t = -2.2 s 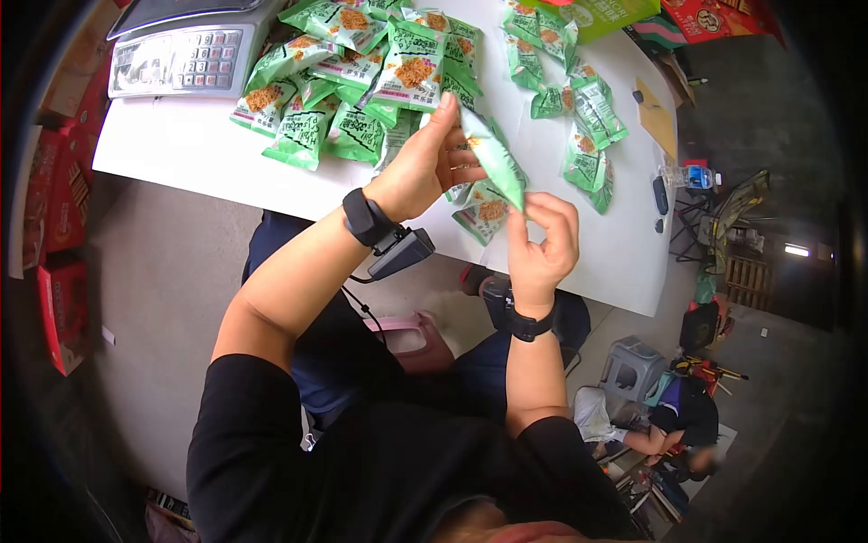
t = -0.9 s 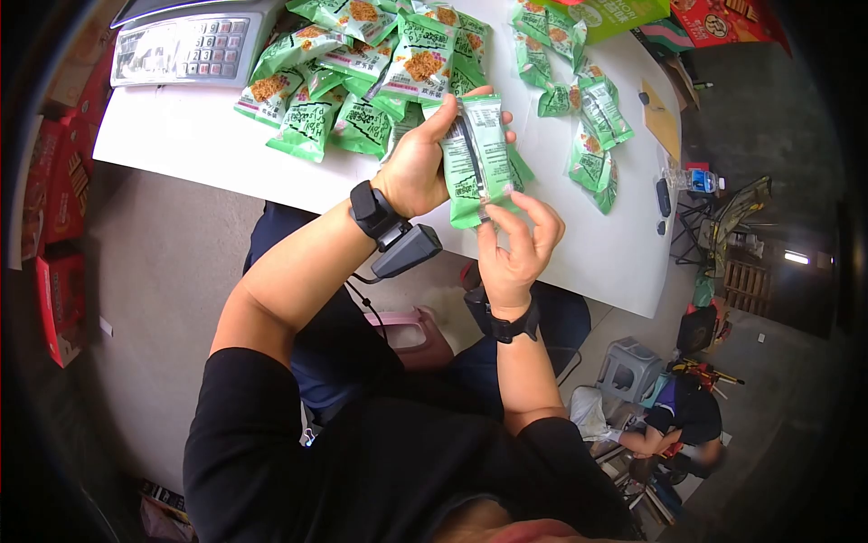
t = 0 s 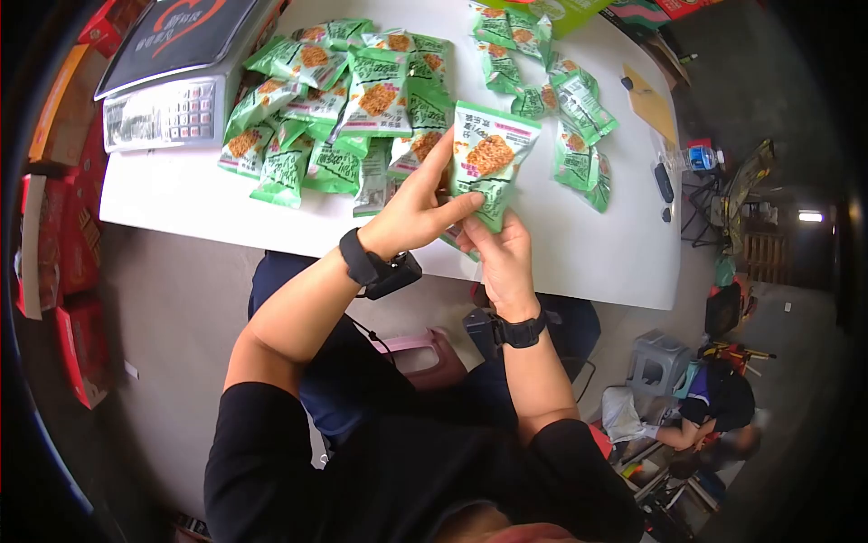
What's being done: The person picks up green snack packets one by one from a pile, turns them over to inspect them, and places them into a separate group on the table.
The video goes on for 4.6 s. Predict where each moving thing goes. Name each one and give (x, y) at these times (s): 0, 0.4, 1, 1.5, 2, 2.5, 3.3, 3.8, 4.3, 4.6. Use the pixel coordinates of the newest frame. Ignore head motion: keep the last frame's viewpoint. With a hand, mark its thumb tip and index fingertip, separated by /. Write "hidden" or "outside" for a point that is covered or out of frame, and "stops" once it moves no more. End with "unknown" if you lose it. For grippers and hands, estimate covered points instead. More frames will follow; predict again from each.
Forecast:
green snack packet: (488, 160) (452, 117) (461, 140) (449, 154) stops
green snack packet: (572, 157) (577, 151) (574, 146) (526, 212) (526, 322) (533, 359) (515, 330) (525, 336) (532, 324) (530, 319)
left hand: (483, 203)/(462, 126) (455, 159)/(464, 117) (461, 172)/(473, 146) (516, 219)/(520, 192) (506, 279)/(522, 281) (511, 312)/(522, 307) (480, 303)/(490, 301) (485, 305)/(497, 294) (517, 346)/(509, 294) (506, 340)/(496, 293)
right hand: (469, 218)/(471, 202) (560, 170)/(576, 156) (558, 156)/(586, 140) (503, 235)/(553, 193) (539, 313)/(536, 289) (547, 324)/(545, 334) (545, 345)/(525, 347) (541, 345)/(517, 347) (546, 335)/(522, 340) (530, 342)/(528, 339)

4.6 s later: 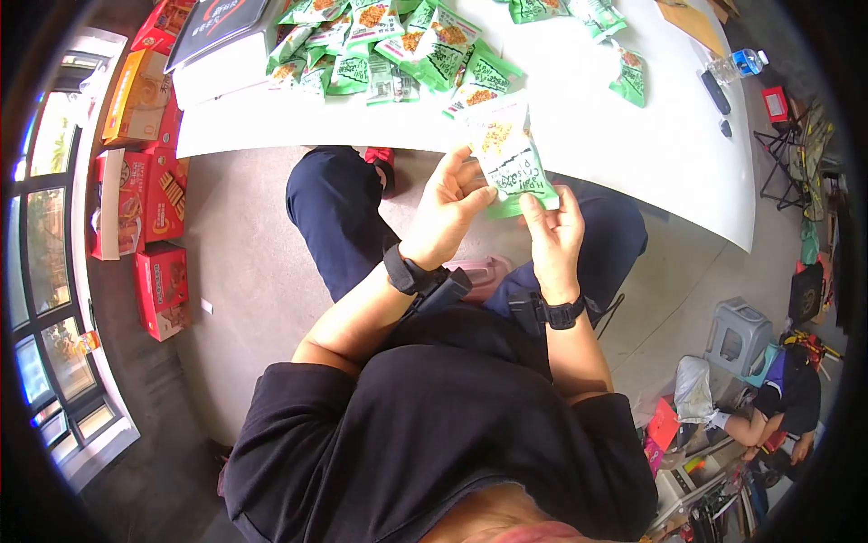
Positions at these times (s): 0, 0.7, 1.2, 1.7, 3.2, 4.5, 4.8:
green snack packet: (507, 155) (487, 179) (526, 172) (521, 147) (422, 4) outside outside
green snack packet: (628, 76) (628, 76) (628, 76) (628, 76) (588, 56) (570, 92) (568, 92)
left hand: (494, 189)/(484, 144) (442, 143)/(477, 132) (447, 151)/(482, 132) (514, 186)/(490, 128) (396, 19)/(385, 7) (554, 123)/(547, 97) (548, 126)/(543, 97)
right hand: (527, 198)/(529, 199) (514, 229)/(514, 231) (528, 216)/(542, 215) (529, 191)/(541, 194) (595, 74)/(606, 54) (593, 62)/(587, 75) (593, 62)/(583, 70)

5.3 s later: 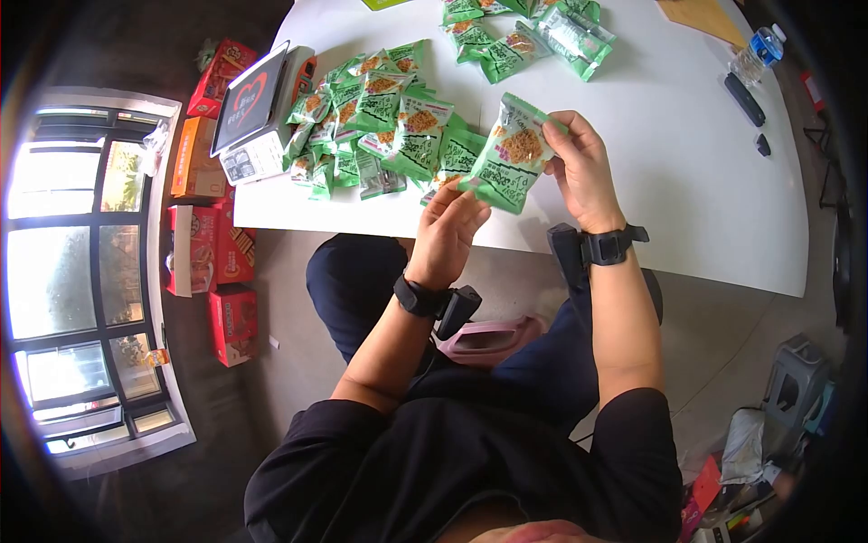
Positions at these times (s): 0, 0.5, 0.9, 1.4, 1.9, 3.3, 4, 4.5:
green snack packet: (510, 153) (456, 160) (479, 164) (502, 161) (504, 169) (487, 153) stops
green snack packet: (513, 53) (513, 53) (513, 53) (513, 53) (513, 53) (513, 53) (513, 53) (529, 122)
green snack packet: (575, 39) (575, 39) (575, 39) (575, 39) (575, 39) (575, 39) (609, 100) (617, 121)
green snack packet: hidden hidden hidden hidden hidden outside (538, 42) (533, 56)
left hand: (467, 197)/(471, 176) (410, 152)/(463, 138) (454, 161)/(466, 129) (471, 170)/(455, 137) (481, 204)/(470, 169) outside (565, 95)/(577, 66) (519, 136)/(523, 101)
right hand: (547, 124)/(542, 126) (500, 206)/(500, 200) (484, 182)/(496, 136) (510, 152)/(506, 133) (506, 157)/(543, 117) (551, 112)/(567, 85) (596, 110)/(621, 94) (581, 119)/(599, 112)

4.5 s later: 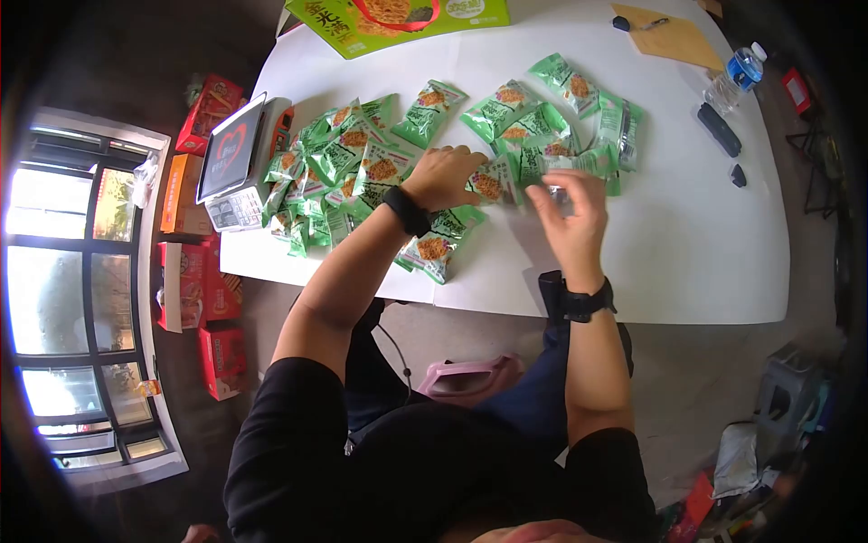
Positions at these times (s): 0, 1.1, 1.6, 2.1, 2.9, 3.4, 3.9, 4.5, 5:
green snack packet: (491, 181) (419, 243) (415, 245) (422, 228) (418, 243) (425, 241) (431, 230) (392, 221) (377, 193)
left hand: (478, 200)/(483, 162) (381, 236)/(391, 222) (368, 236)/(376, 226) (373, 231)/(389, 218) (373, 222)/(412, 199) (352, 230)/(392, 199) (385, 231)/(381, 205) (406, 239)/(397, 208) (376, 212)/(356, 187)
right hand: (533, 189)/(552, 180) (451, 274)/(444, 242) (435, 282)/(436, 279) (446, 262)/(454, 248) (466, 267)/(451, 266) (460, 261)/(463, 255) (467, 242)/(455, 240) (504, 211)/(518, 184) (544, 201)/(561, 156)

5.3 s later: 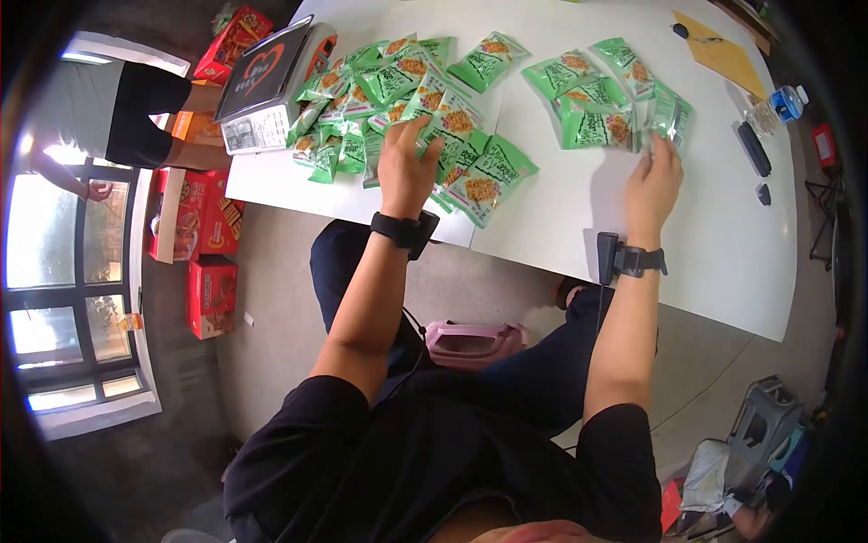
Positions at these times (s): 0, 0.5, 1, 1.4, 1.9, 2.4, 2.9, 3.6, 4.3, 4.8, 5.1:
green snack packet: (605, 156) (564, 183) (547, 189) (549, 192) (549, 191) (556, 157) (505, 169) (501, 169) (418, 100) (400, 92) (454, 93)
green snack packet: (598, 129) (598, 129) (598, 129) (598, 129) (598, 129) (598, 129) (598, 129) (598, 129) (590, 122) (586, 139) (576, 141)
left hand: (439, 144)/(427, 119) (520, 188)/(511, 163) (509, 197)/(526, 188) (506, 197)/(525, 191) (500, 196)/(521, 192) (492, 185)/(512, 184) (493, 171)/(502, 146) (501, 179)/(503, 147) (416, 112)/(393, 89) (393, 117)/(373, 95) (475, 171)/(456, 137)
right hand: (647, 158)/(654, 131) (605, 160)/(585, 149) (581, 160)/(566, 161) (586, 158)/(571, 163) (580, 162)/(572, 158) (592, 166)/(590, 154) (521, 228)/(528, 203) (522, 204)/(531, 170) (598, 146)/(597, 104) (602, 161)/(612, 138) (565, 165)/(598, 147)

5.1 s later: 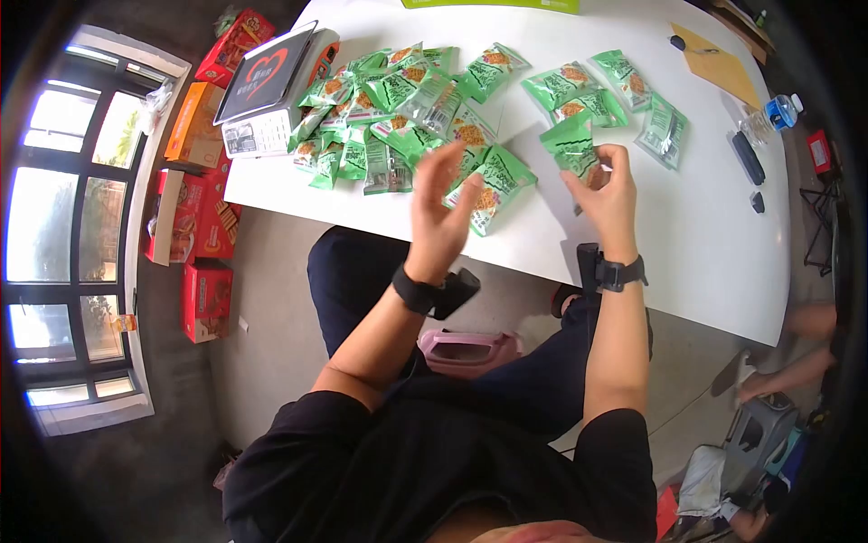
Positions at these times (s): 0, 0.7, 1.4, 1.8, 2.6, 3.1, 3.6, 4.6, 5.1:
green snack packet: (575, 152) (505, 182) (503, 175) (517, 162) (491, 180) (487, 180) (483, 180) (527, 155) (464, 117)
left hand: (477, 180)/(459, 146) (470, 159)/(490, 149) (461, 158)/(482, 145) (460, 155)/(485, 154) (454, 153)/(490, 145) (432, 152)/(489, 142) (418, 154)/(485, 142) (513, 180)/(498, 142) (455, 136)/(435, 108)
right hand: (563, 175)/(595, 157) (544, 194)/(549, 212) (553, 186)/(541, 197) (533, 203)/(545, 199) (532, 218)/(529, 206) (534, 218)/(532, 211) (531, 219)/(533, 211) (527, 199)/(515, 181) (560, 158)/(563, 141)

